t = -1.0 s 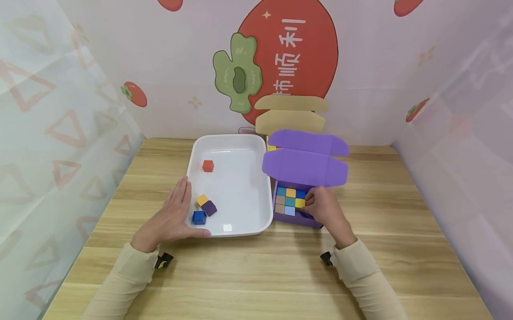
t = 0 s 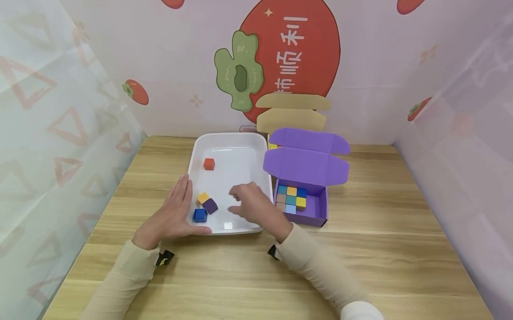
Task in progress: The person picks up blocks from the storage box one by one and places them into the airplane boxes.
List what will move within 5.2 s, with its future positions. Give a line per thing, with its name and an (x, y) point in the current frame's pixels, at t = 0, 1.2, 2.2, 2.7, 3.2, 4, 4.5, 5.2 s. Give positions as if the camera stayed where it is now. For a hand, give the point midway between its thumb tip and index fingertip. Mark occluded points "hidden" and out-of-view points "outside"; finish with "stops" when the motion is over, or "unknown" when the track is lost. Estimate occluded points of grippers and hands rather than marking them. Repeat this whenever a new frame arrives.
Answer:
dark purple block: (210, 206) (232, 202) (304, 205) (301, 209) stops
right hand: (227, 204) (230, 203) (306, 209) (303, 213) (310, 215) (294, 208) (231, 176) (209, 164)

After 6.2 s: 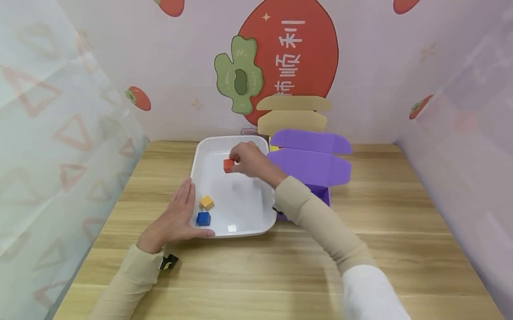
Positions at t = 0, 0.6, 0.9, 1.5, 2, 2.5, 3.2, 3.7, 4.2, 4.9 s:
red block: (228, 165) (298, 179) (315, 189) (313, 197) (311, 196) (312, 197) stops
orange-yellow block: (207, 203) (207, 203) (207, 203) (207, 203) (207, 203) (207, 203) (207, 203) (207, 203) (203, 202) (229, 191)
right hand: (228, 166) (300, 184) (318, 194) (319, 197) (317, 198) (305, 198) (213, 203) (207, 203) (204, 202) (231, 193)

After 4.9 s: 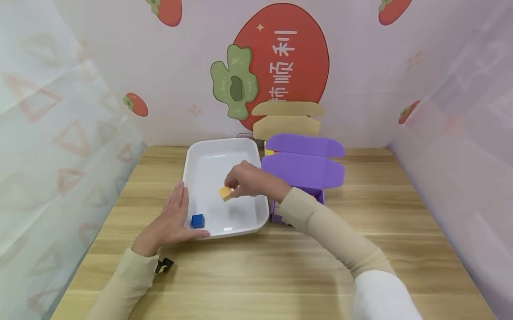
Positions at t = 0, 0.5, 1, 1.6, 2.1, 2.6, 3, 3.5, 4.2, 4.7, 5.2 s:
orange-yellow block: (225, 193) (276, 188) (307, 199) (307, 205) stops
blue block: (197, 221) (197, 221) (197, 221) (197, 221) (197, 221) (197, 221) (197, 221) (198, 220) (229, 211) (270, 211) (305, 205)
right hand: (227, 195) (278, 193) (310, 203) (315, 205) (312, 207) (272, 204) (211, 212) (199, 223) (229, 213) (272, 213) (308, 207)

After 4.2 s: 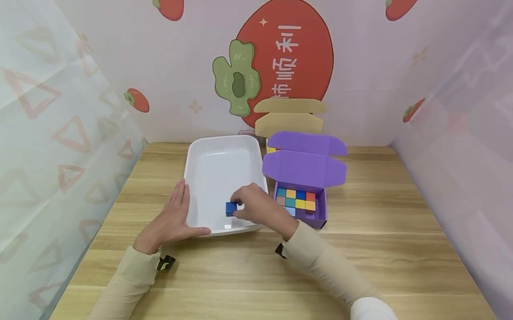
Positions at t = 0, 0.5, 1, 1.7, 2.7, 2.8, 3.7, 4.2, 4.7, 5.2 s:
blue block: (231, 209) (272, 210) (307, 204) (311, 211) stops
purple cardboard box: (303, 183) (303, 183) (303, 183) (303, 183) (303, 183) (303, 183) (302, 183) (303, 184) (309, 183) (334, 181)
right hand: (231, 211) (274, 211) (310, 206) (318, 214) (315, 215) (314, 215) (320, 209) (320, 210) (326, 211) (351, 210)

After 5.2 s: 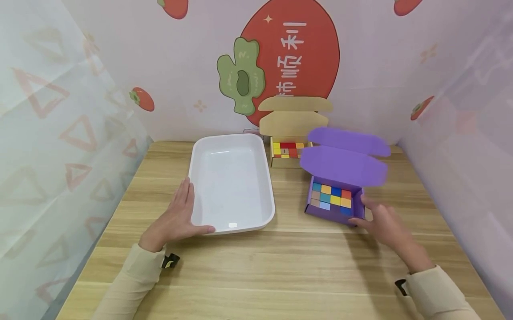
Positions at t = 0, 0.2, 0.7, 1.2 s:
purple cardboard box: (340, 180) (350, 178) (366, 167) (366, 153)
right hand: (357, 210) (367, 208) (383, 194) (381, 178)

